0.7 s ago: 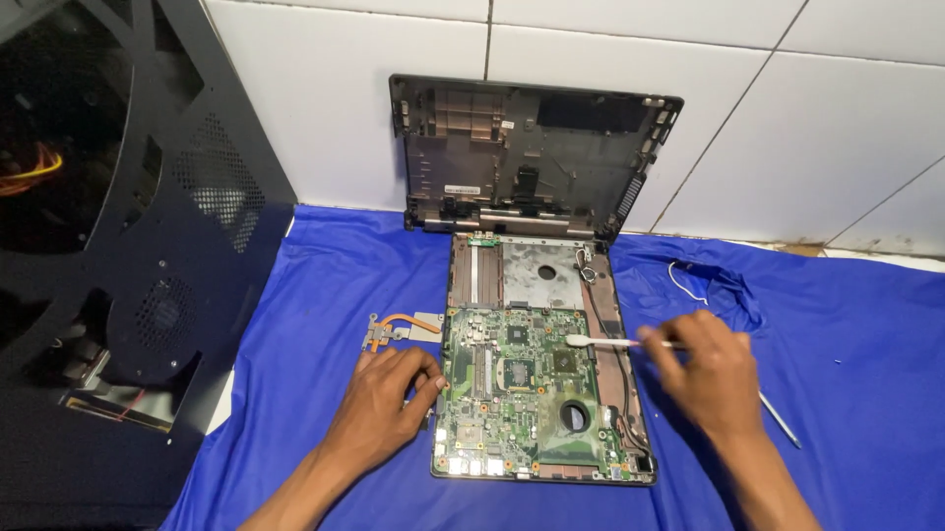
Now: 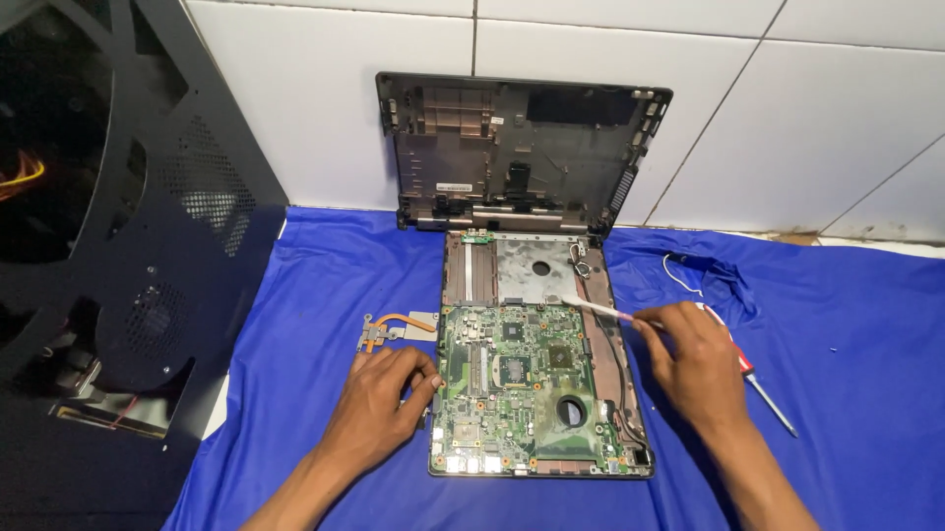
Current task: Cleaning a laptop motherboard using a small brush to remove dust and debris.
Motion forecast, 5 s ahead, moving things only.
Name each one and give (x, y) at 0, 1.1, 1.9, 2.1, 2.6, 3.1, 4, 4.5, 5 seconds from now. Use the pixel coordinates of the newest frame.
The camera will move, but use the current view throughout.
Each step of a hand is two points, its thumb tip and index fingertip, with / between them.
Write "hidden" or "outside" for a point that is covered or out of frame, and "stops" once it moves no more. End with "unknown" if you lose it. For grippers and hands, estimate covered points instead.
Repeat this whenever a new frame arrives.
white and pink toothbrush: (613, 313) (615, 316) (626, 311) (611, 333) (600, 333) (537, 341) (567, 318) (524, 355) (547, 381)
right hand: (637, 325)/(640, 318) (662, 339)/(637, 321) (672, 324)/(658, 316) (636, 336)/(647, 334) (630, 342)/(632, 334) (581, 363)/(561, 348) (601, 346)/(588, 322) (588, 376)/(546, 357) (603, 381)/(574, 377)

